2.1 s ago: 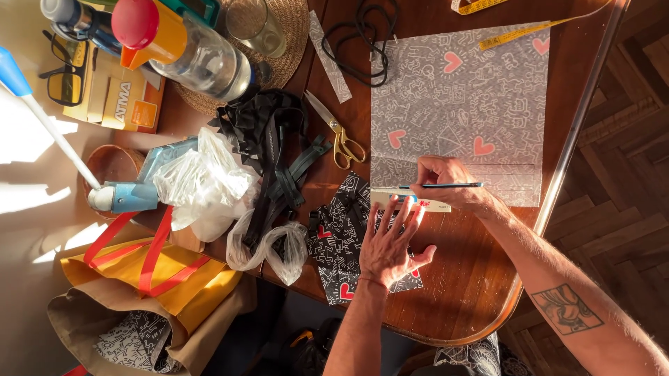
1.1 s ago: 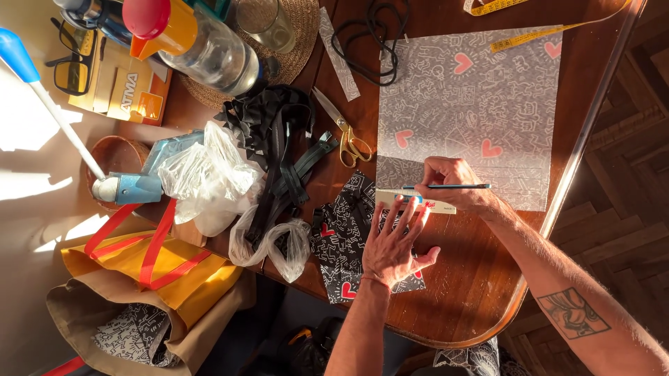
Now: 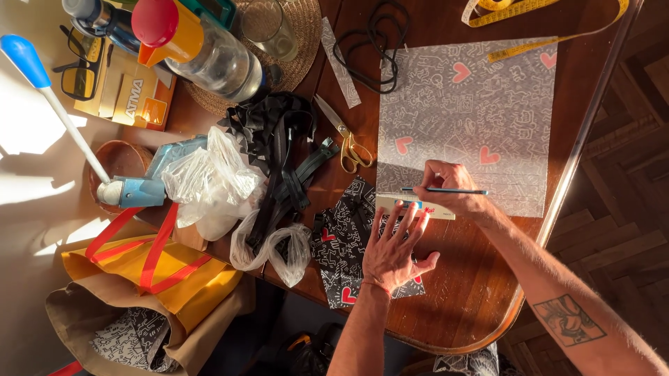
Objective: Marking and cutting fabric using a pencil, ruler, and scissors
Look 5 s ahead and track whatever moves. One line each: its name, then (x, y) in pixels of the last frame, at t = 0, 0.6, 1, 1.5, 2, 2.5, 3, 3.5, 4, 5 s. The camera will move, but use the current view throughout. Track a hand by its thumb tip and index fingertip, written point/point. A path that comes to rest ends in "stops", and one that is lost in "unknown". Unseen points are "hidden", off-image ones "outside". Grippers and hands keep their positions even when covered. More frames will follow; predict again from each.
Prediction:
blue pencil: (446, 191) (441, 192) (444, 191) (468, 184) (481, 198) (478, 197) (468, 195) (451, 194) (442, 194) (439, 193)
right hand: (416, 190)/(423, 188) (411, 193)/(419, 190) (415, 193)/(422, 190) (429, 184)/(438, 183) (446, 196)/(456, 195) (445, 197)/(452, 195) (436, 195)/(443, 193) (420, 197)/(426, 194) (414, 196)/(421, 194) (407, 194)/(416, 193)

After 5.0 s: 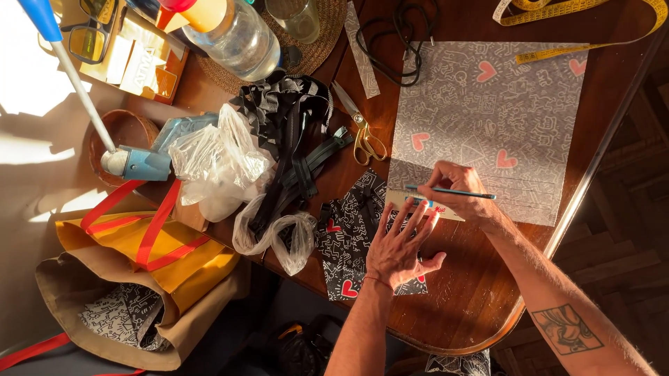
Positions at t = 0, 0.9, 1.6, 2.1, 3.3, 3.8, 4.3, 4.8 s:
blue pencil: (452, 192) (450, 191) (486, 231) (489, 231) (445, 220) (525, 256) (496, 276) (536, 185)
small cream card ruler with blue logo: (424, 205) (423, 205) (408, 205) (406, 188) (409, 187) (399, 180) (434, 227) (425, 210)
left hand: (443, 257)/(436, 217) (441, 253)/(434, 217) (422, 238)/(419, 217) (415, 223)/(415, 191) (415, 223)/(412, 197) (409, 218)/(407, 189) (460, 250)/(440, 222) (465, 233)/(435, 209)
right hand: (419, 191)/(428, 191) (421, 186)/(429, 185) (508, 215)/(474, 186) (502, 211)/(473, 191) (429, 204)/(434, 209) (521, 223)/(510, 203) (494, 261)/(477, 224) (522, 188)/(490, 189)

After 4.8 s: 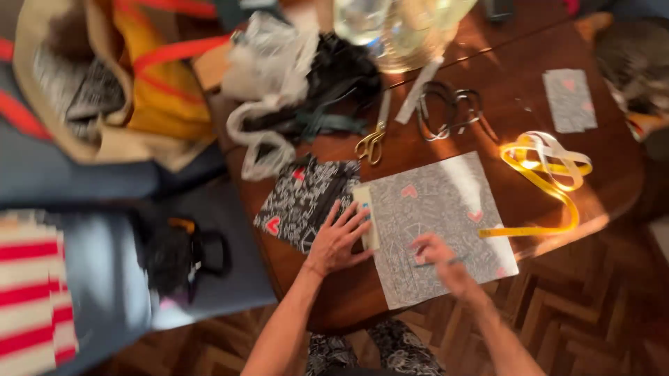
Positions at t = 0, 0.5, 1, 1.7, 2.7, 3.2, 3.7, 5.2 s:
blue pencil: (437, 261) (421, 201) (411, 207) (407, 211) (399, 218) (440, 215) (423, 210) (469, 279)
small cream card ruler with blue logo: (366, 218) (370, 219) (370, 218) (370, 217) (369, 218) (370, 220) (389, 218) (381, 250)
left hand: (375, 252)/(372, 223) (381, 246)/(374, 220) (382, 244)/(376, 218) (381, 244)/(377, 219) (380, 246)/(375, 220) (381, 251)/(375, 224) (398, 247)/(394, 220) (402, 273)/(390, 248)
right hand: (428, 256)/(411, 242) (399, 197)/(405, 191) (391, 200)/(398, 198) (386, 202)/(394, 202) (383, 210)/(390, 211) (420, 206)/(429, 208) (404, 202)/(408, 202) (456, 254)/(445, 243)

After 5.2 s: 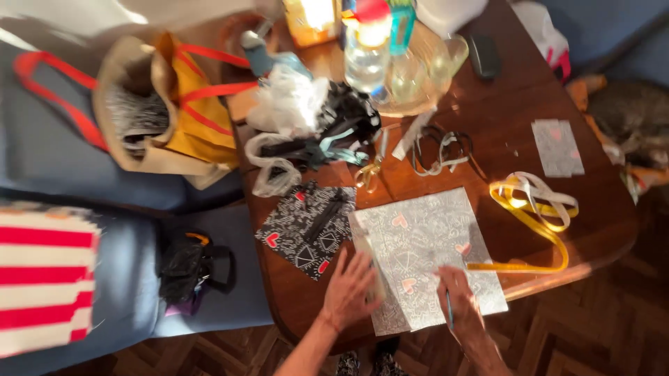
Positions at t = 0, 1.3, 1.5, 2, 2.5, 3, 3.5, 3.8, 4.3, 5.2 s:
blue pencil: (450, 306) (397, 245) (397, 245) (397, 245) (414, 176) (409, 199) stops
small cream card ruler with blue logo: (369, 272) (308, 303) (305, 280) (308, 192) stops
grey patterned fabric with pink hearts: (430, 260) (430, 260) (430, 260) (430, 260) (430, 260) (430, 260) (377, 282) (385, 276) (386, 272) (384, 270)
gold-handled scissors: (376, 163) (376, 163) (376, 163) (376, 163) (376, 163) (377, 159) (401, 222) outside outside (287, 333)
left hand: (386, 295)/(377, 271) (276, 333)/(288, 326) (284, 296)/(288, 290) (306, 266)/(309, 259) (341, 309)/(354, 279) (335, 326)/(338, 297) (321, 328)/(331, 298) (326, 313)/(335, 290) (315, 309)/(335, 313) (318, 325)/(336, 316)
right hand: (440, 282)/(430, 270) outside (325, 368)/(325, 363) (377, 254)/(393, 264) (383, 180)/(383, 186) (374, 171)/(376, 161) (387, 237)/(398, 229) outside outside (268, 333)/(280, 318)

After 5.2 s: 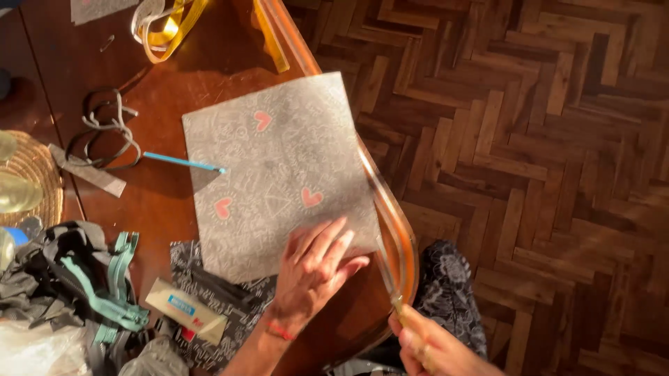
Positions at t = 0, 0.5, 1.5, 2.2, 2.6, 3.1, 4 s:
grey patterned fabric with pink hearts: (280, 175) (269, 181) (263, 183) (266, 188) (268, 191) stops
gold-handled scissors: (397, 301) (384, 293) (383, 295) (386, 294) (386, 291) stops
left hand: (367, 258)/(350, 232) (363, 254)/(368, 244) (356, 265)/(365, 256) (359, 276)/(367, 269) (361, 282)/(369, 274) (362, 284)/(370, 275) (364, 298)/(376, 283)
right hand: (398, 335)/(380, 315) (386, 313)/(375, 303) (380, 323)/(378, 328) (380, 325)/(373, 320) (382, 318)/(381, 324) (384, 315)/(383, 323) (394, 343)/(387, 303)

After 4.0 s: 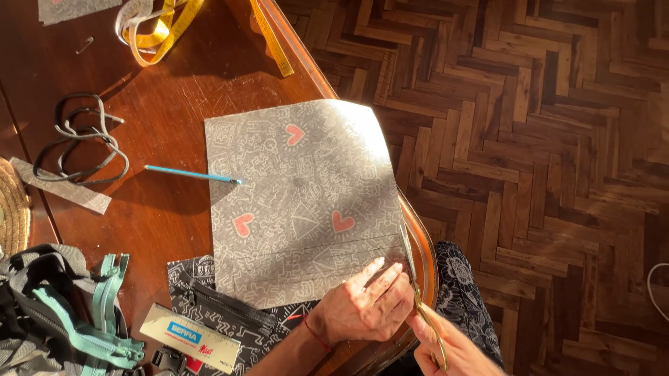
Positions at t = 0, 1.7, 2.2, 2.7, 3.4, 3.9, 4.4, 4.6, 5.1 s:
grey patterned fabric with pink hearts: (304, 203) (303, 212) (308, 223) (336, 227) (340, 242) (341, 241) (340, 240) (339, 243) (341, 245)
gold-handled scissors: (417, 296) (415, 314) (405, 329) (397, 340) (389, 349) (390, 350) (390, 353) (389, 353) (384, 349)
left hand: (403, 305)/(410, 289) (379, 327)/(396, 305) (329, 342)/(348, 330) (331, 336)/(347, 319) (354, 335)/(357, 343) (358, 338)/(360, 345) (357, 335)/(358, 344) (356, 341)/(356, 351) (357, 349)/(358, 353)
right hand: (420, 352)/(409, 310) (364, 321)/(359, 302) unknown

